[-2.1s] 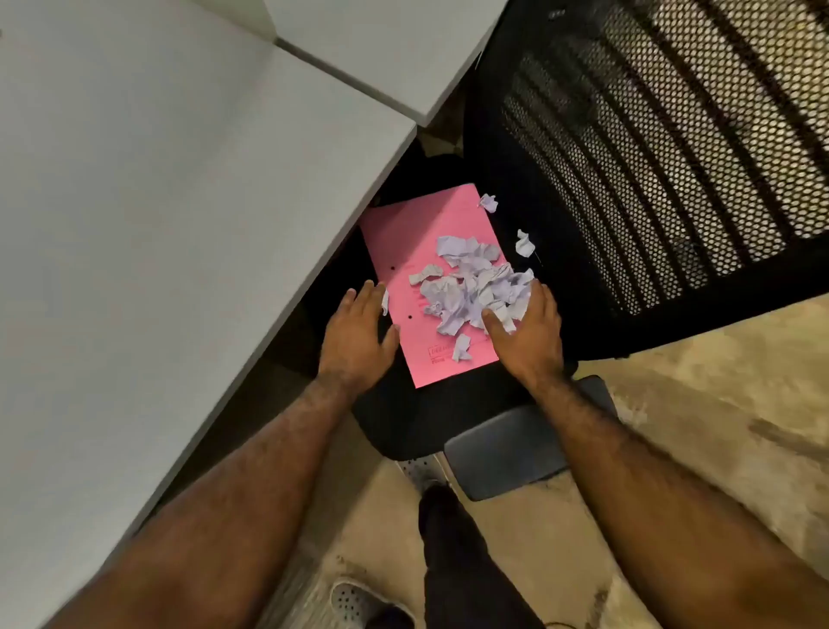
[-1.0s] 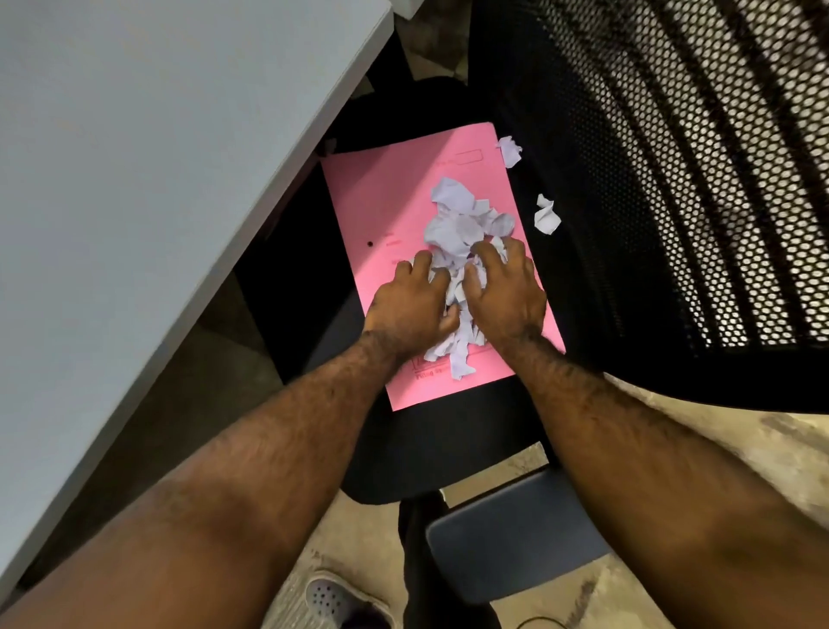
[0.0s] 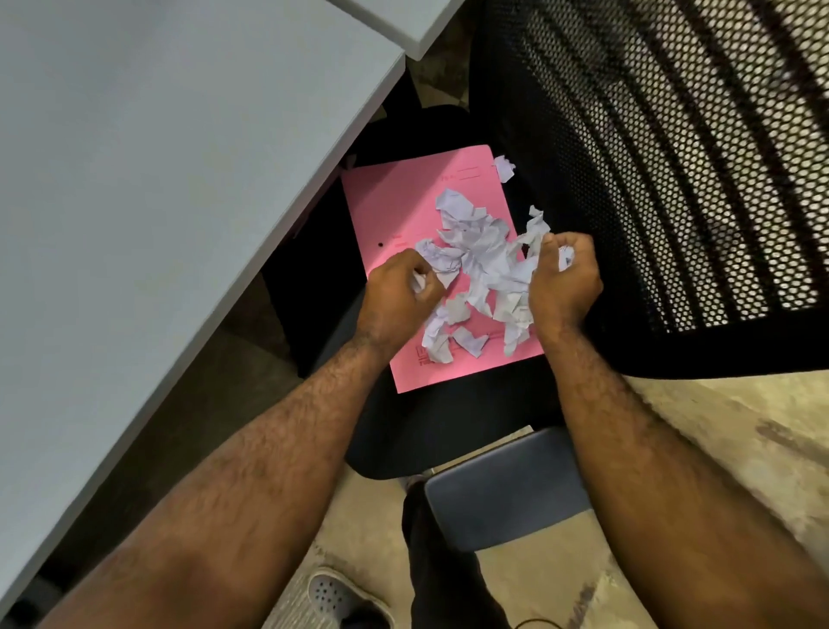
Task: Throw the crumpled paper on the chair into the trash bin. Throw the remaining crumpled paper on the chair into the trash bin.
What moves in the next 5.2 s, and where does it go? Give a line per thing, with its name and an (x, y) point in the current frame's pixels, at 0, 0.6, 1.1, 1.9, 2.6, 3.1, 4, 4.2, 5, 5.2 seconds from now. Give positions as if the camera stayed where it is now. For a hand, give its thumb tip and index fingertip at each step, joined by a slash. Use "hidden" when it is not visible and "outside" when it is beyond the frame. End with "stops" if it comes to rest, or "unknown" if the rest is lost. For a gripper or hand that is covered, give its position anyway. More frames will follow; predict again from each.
large bunch of crumpled white paper: (508, 279) (445, 304) (220, 509) outside outside outside stops
small bunch of crumpled white paper: (435, 265) (348, 354) (138, 615) outside outside hidden hidden hidden hidden hidden
left hand: (431, 278)/(430, 280) (329, 325)/(338, 329) (107, 613)/(103, 616) outside outside outside outside outside outside/(115, 626) (234, 585)/(207, 520)
right hand: (552, 236)/(552, 242) (472, 263)/(468, 268) (158, 492)/(172, 491) outside outside outside outside outside outside/(154, 583) (201, 564)/(240, 479)

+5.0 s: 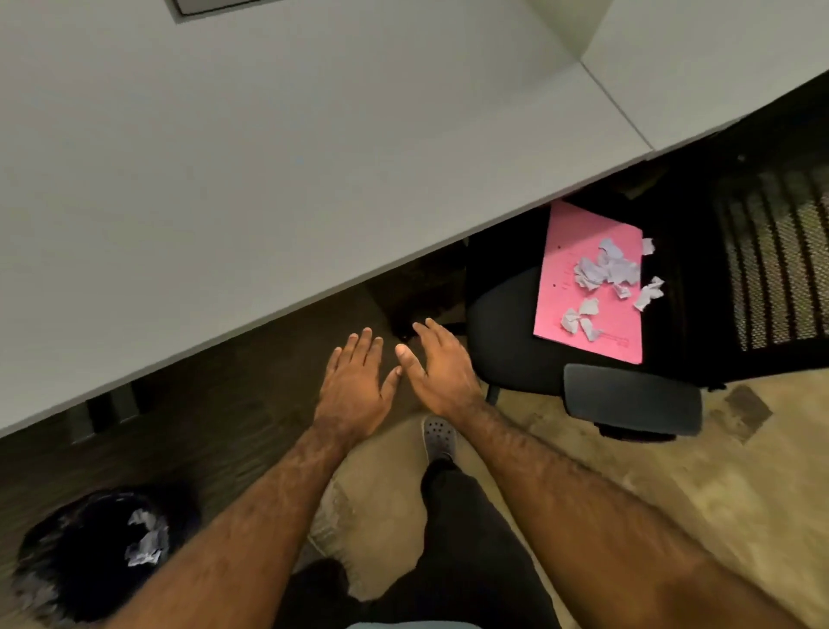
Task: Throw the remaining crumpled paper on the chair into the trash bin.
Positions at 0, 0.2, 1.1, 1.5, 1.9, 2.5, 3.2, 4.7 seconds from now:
bunch of crumpled white paper: (606, 268) (606, 268) (606, 268) (598, 264) (590, 279) (600, 270) (303, 381) (77, 562)
crumpled white paper scraps: (582, 319) (582, 319) (582, 319) (588, 337) (574, 327) (530, 296) (266, 435) hidden
left hand: (399, 366)/(378, 335) (461, 344)/(442, 314) (592, 336)/(611, 311) (593, 333)/(602, 324) (582, 323)/(569, 319) (545, 284)/(531, 296) (268, 413)/(268, 439) (108, 577)/(89, 579)
right hand: (402, 345)/(416, 322) (469, 314)/(480, 298) (606, 267)/(638, 264) (582, 262)/(607, 245) (585, 278)/(591, 274) (600, 269)/(606, 270) (303, 383)/(308, 380) (98, 574)/(108, 548)

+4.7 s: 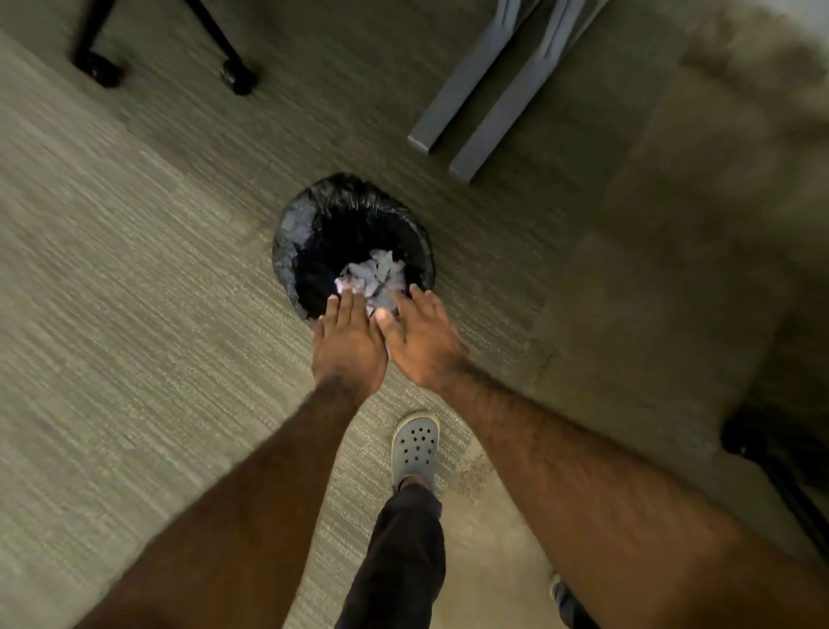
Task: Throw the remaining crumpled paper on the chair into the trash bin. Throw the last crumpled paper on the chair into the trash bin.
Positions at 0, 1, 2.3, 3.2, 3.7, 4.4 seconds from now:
left hand: (373, 317)/(355, 290) outside outside outside outside outside

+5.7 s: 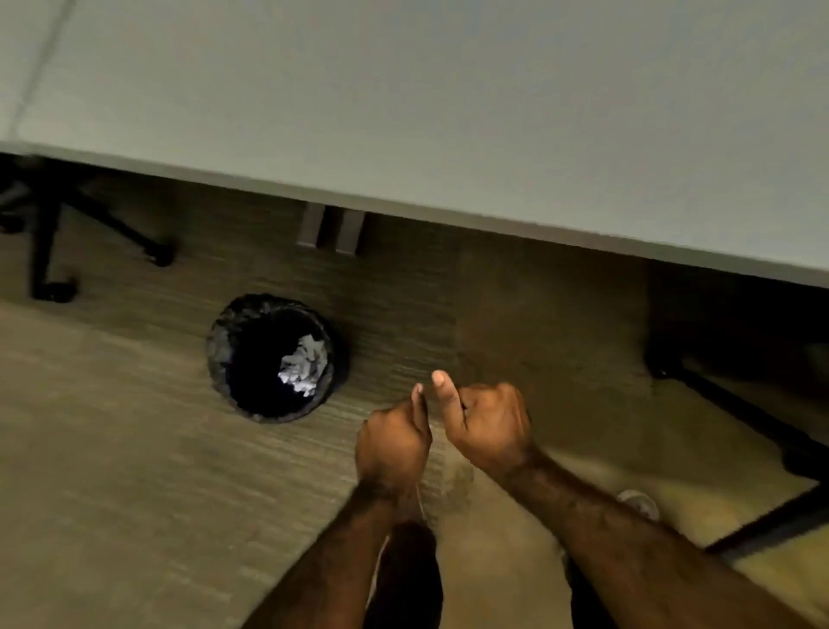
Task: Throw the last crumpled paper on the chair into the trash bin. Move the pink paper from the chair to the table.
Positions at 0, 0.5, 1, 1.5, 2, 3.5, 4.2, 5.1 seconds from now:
left hand: (423, 389)/(418, 411) (235, 367)/(242, 386) (286, 382)/(244, 355) (245, 390)/(230, 366) (307, 416)/(287, 359) outside outside outside
right hand: (440, 374)/(469, 424) (249, 339)/(258, 366) (258, 362)/(269, 347) (253, 376)/(278, 346) (344, 404)/(390, 331) outside outside outside

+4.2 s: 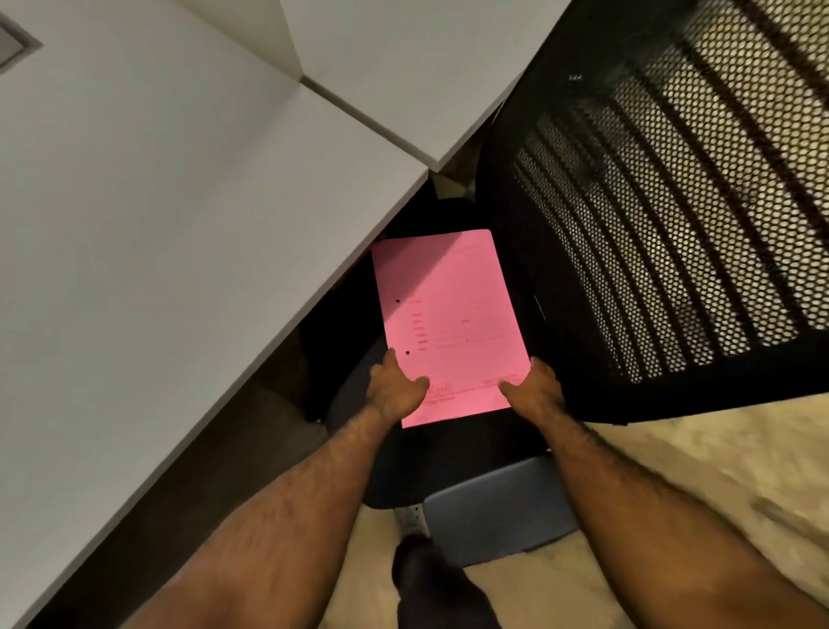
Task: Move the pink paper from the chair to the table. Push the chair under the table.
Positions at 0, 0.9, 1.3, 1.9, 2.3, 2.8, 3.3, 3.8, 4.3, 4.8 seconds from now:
pink paper folder: (451, 324) (470, 381) (436, 496) outside outside outside outside outside outside outside
left hand: (424, 379)/(404, 355) (398, 403)/(415, 392) (314, 564)/(319, 516) outside outside outside outside outside outside outside
right hand: (501, 385)/(527, 367) (559, 405)/(560, 393) (594, 565)/(585, 495) outside outside outside outside outside outside outside

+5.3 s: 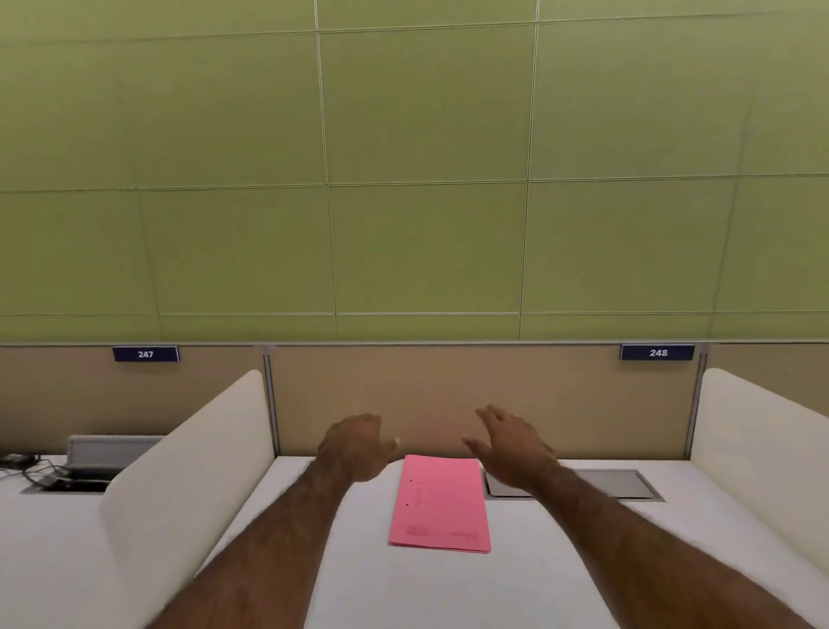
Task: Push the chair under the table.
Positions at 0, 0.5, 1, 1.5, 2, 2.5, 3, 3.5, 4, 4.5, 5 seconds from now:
left hand: (394, 438)/(373, 422) (386, 330)/(359, 313) (389, 358)/(360, 339) (413, 497)/(358, 448) outside unknown
right hand: (465, 435)/(479, 407) (469, 314)/(488, 287) (492, 349)/(514, 314) (622, 494)/(625, 411) unknown

